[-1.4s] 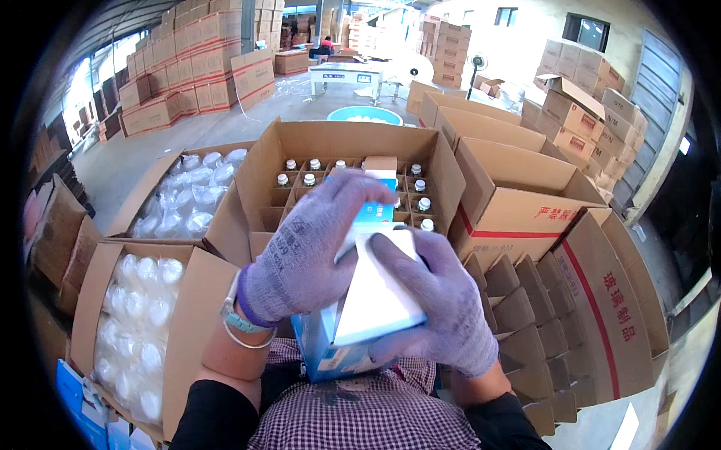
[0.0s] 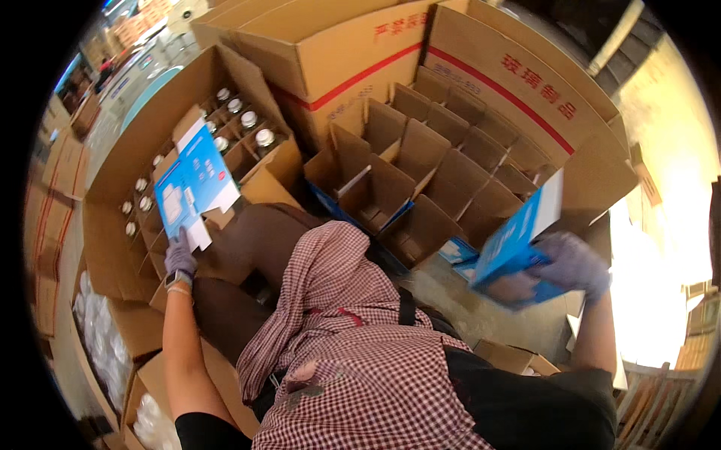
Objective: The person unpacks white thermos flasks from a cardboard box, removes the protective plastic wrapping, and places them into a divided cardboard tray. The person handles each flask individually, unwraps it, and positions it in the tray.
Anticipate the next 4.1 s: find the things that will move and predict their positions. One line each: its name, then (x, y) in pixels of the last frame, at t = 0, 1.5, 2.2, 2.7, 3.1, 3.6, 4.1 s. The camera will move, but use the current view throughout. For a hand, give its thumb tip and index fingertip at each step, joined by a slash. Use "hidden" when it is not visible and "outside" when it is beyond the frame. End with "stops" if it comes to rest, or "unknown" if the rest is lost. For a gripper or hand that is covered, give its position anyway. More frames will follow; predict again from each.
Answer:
blue and white product box: (195, 182) outside (235, 361) (235, 407) (139, 385) (545, 274) hidden
right hand: (533, 272)/(535, 256) (377, 388)/(217, 190) (269, 387)/(207, 318) unknown

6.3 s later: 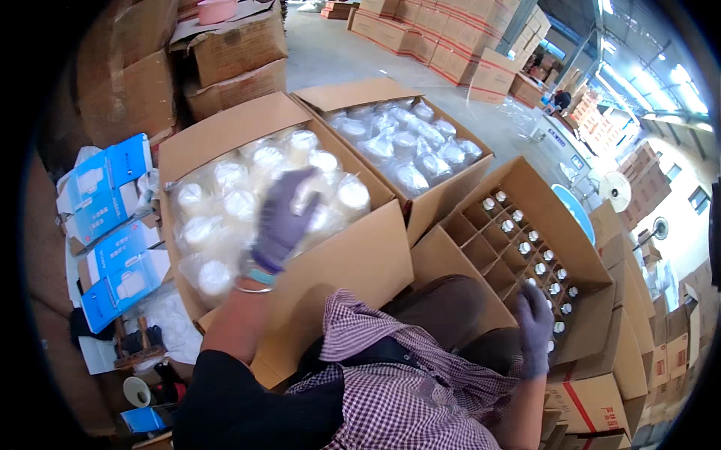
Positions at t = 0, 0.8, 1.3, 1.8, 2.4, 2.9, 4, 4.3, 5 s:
white thermos flask with handle: (215, 279) (215, 279) (214, 273) (213, 276) (267, 253) (476, 311) (516, 340) (527, 328) (505, 303)
white cup lid: (215, 278) (208, 267) (204, 260) (208, 273) (230, 197) (479, 357) (547, 343) stops
clear plastic bag: (212, 276) (297, 174) (318, 156) stops
left hand: (319, 195)/(316, 172) (303, 194)/(304, 168) (215, 275)/(187, 235) (222, 294)/(202, 250) (221, 244)/(226, 155) (389, 294)/(384, 247) (498, 326)/(510, 293) (493, 271)/(496, 292) (490, 265)/(482, 261)
right hand: (520, 310)/(522, 298) (297, 196)/(302, 177) (385, 168)/(405, 146) (391, 234)/(406, 202) (425, 278)/(443, 221) (481, 361)/(497, 341) (528, 377)/(519, 369) (516, 373)/(560, 355) (510, 340)/(527, 326)

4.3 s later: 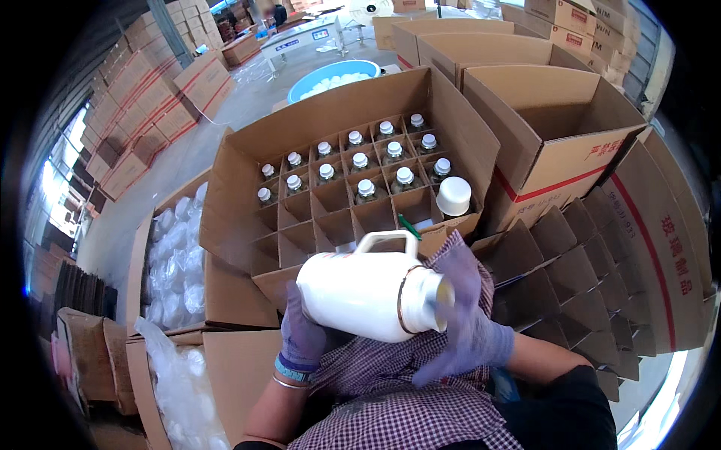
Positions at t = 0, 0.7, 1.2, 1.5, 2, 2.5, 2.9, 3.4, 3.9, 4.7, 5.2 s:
white thermos flask with handle: (363, 296) (329, 292) (401, 220) (409, 229) (420, 214) (377, 343) (333, 328) (313, 364) (302, 385) (286, 298) (290, 293)
white cup lid: (454, 196) (454, 196) (454, 196) (454, 196) (454, 196) (454, 196) (454, 196) (454, 196) (454, 196) (454, 196) (364, 247)
silver glass flask liner: (265, 197) (265, 197) (265, 197) (265, 202) (235, 235) (265, 271) (297, 304) (346, 348) (334, 383) (328, 262) hidden
left hand: (287, 286)/(325, 276) (270, 297)/(279, 283) (306, 237)/(294, 225) (277, 203)/(259, 197) (234, 263)/(212, 216) (337, 400)/(315, 366) (314, 354)/(277, 320) (329, 351)/(301, 310) (312, 360)/(284, 322) (252, 339)/(262, 315) (250, 329)/(260, 304)
right hand: (411, 349)/(425, 287) (381, 304)/(394, 248) (450, 231)/(467, 189) (455, 232)/(472, 198) (490, 198)/(486, 180) (410, 288)/(405, 274) (387, 335)/(400, 276) (330, 405)/(323, 325) (325, 437)/(296, 366) (388, 213)/(388, 191) (389, 267)/(371, 223)

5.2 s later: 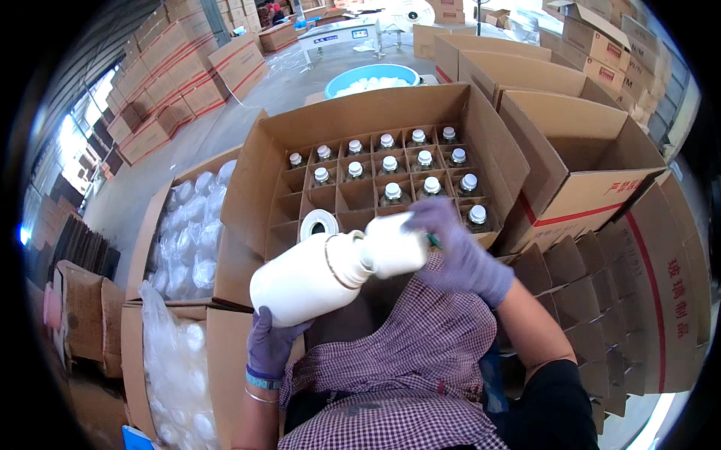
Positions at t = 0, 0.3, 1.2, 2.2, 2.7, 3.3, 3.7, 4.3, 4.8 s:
white thermos flask with handle: (310, 279) (309, 293) (362, 306) (373, 319) (366, 310) (361, 317) (375, 319) (356, 377) (375, 375)
white cup lid: (397, 244) (401, 291) (372, 355) (382, 361) (380, 359) (377, 367) (379, 373) hidden hidden
white round flask base: (319, 226) (319, 226) (317, 232) (340, 236) (357, 265) (353, 266) (364, 270) (351, 360) hidden
left hand: (263, 308)/(276, 285) (262, 325)/(256, 298) (314, 234)/(310, 229) (356, 283)/(342, 237) (340, 286)/(346, 259) (320, 277)/(344, 277) (365, 309)/(372, 279) (382, 299)/(381, 275) (350, 373)/(372, 335)
right hand: (415, 268)/(407, 223) (397, 305)/(393, 263) (390, 296)/(370, 264) (332, 229)/(332, 201) (391, 223)/(379, 212) (371, 269)/(360, 270) (380, 266)/(363, 269) (369, 439)/(304, 437) (403, 409)/(329, 380)

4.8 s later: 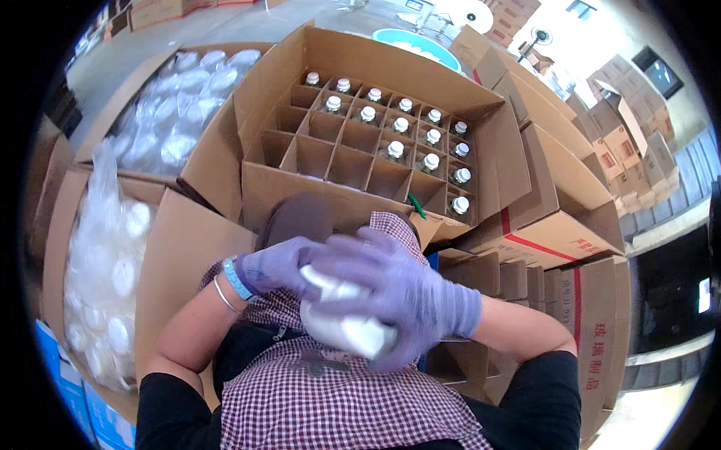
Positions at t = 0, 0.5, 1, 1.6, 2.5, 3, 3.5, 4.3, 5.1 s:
white thermos flask with handle: (344, 315) (375, 277) (362, 288) (347, 246) (345, 244) (345, 244) (345, 244) (499, 256) (548, 293)
clear plastic bag: hidden hidden (120, 325) (123, 348) (356, 100) (342, 133) (349, 180) (493, 245) (548, 293)
left hand: (322, 305)/(350, 272) (370, 306)/(349, 251) (363, 283)/(360, 245) (122, 339)/(122, 361) (331, 104)/(315, 71) (292, 121)/(306, 112) (291, 192)/(281, 201) (462, 354)/(476, 344) (435, 260)/(439, 244)
right hand: (373, 357)/(317, 304) (376, 257)/(362, 224) (388, 278)/(372, 237) (401, 251)/(399, 210) (389, 115)/(401, 110) (364, 162)/(369, 129) (389, 215)/(390, 211) (481, 300)/(515, 294) (557, 293)/(557, 302)

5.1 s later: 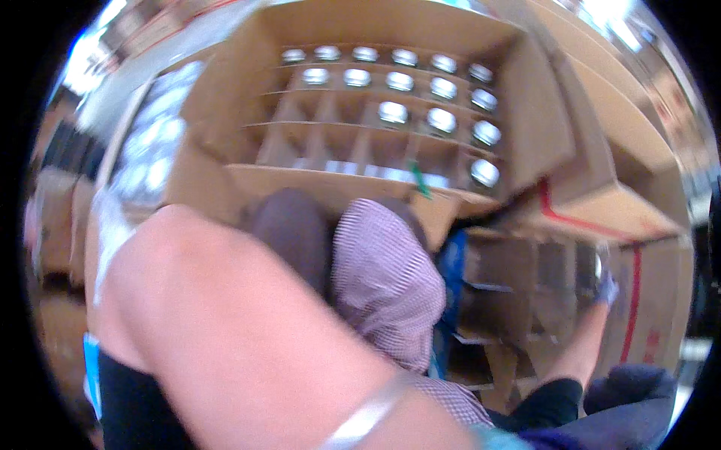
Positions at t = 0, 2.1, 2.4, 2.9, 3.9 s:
white thermos flask with handle: hidden (165, 348) (116, 316) (242, 217) (478, 245)
white cup lid: hidden (389, 90) (375, 114) stops
white round flask base: hidden (125, 338) (71, 324) (183, 215) (316, 132)
left hand: (430, 257)/(436, 235) (121, 337)/(117, 332) (77, 337)/(75, 316) (178, 219)/(192, 200) (432, 136)/(429, 110)
right hand: (607, 268)/(607, 278) (367, 107)/(397, 92) (324, 131)/(339, 117) (313, 299)/(329, 202) (530, 304)/(552, 281)

